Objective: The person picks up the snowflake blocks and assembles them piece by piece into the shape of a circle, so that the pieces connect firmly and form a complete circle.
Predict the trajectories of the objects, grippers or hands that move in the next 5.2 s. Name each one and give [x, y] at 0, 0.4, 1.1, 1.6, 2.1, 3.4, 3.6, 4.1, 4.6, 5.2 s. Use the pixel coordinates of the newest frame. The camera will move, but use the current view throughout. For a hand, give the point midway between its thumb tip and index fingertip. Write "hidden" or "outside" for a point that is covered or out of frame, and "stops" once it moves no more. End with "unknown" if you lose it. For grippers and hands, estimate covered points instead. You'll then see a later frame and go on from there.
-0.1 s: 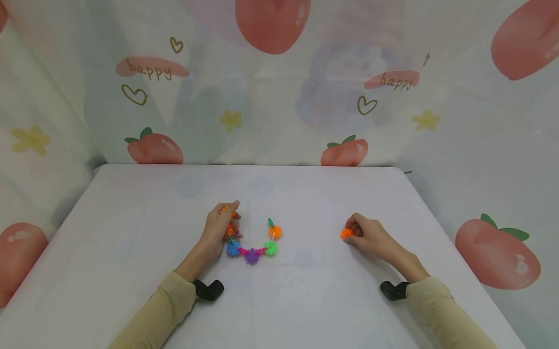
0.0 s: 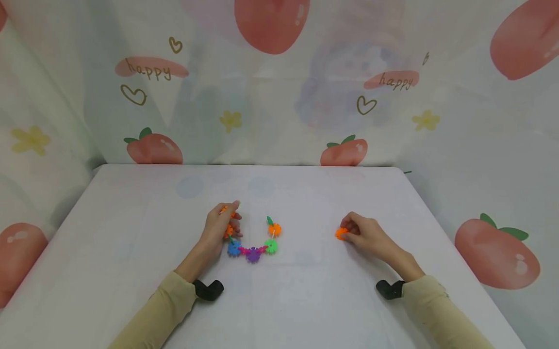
multicolored snowflake block chain: [253, 254] [254, 254] [253, 255] [254, 256] [255, 256] [260, 255] [261, 256] [264, 257] [274, 252] [273, 250]
orange snowflake block: [341, 233] [315, 222] [268, 209] [256, 208] [253, 210] [251, 212] [252, 213] [252, 216] [255, 215] [252, 219]
left hand: [250, 205] [255, 210] [258, 211] [257, 212] [256, 212] [256, 214] [257, 215] [258, 218] [260, 215] [252, 241]
right hand: [352, 231] [326, 221] [279, 206] [268, 205] [265, 206] [271, 216] [271, 217] [271, 219] [274, 216] [269, 256]

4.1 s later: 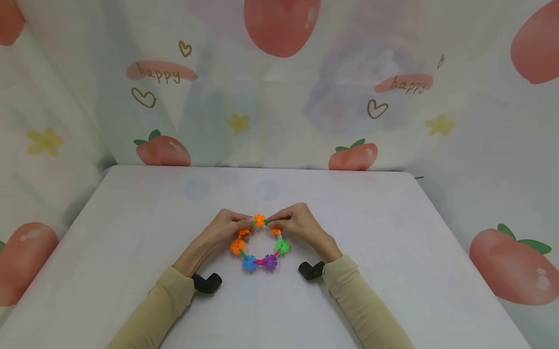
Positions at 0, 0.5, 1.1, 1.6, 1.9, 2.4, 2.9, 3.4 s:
multicolored snowflake block chain: [270, 262] [280, 257] [280, 255] [274, 259] [272, 259] [270, 255] [271, 226] [277, 222]
orange snowflake block: [259, 220] [261, 219] [258, 223] [260, 225] [260, 226] [260, 222] [257, 197] [256, 196]
left hand: [264, 222] [267, 219] [259, 246] [255, 252] [253, 249] [256, 247] [259, 224] unknown
right hand: [278, 224] [281, 221] [275, 261] [268, 270] [266, 270] [268, 262] [271, 233] unknown

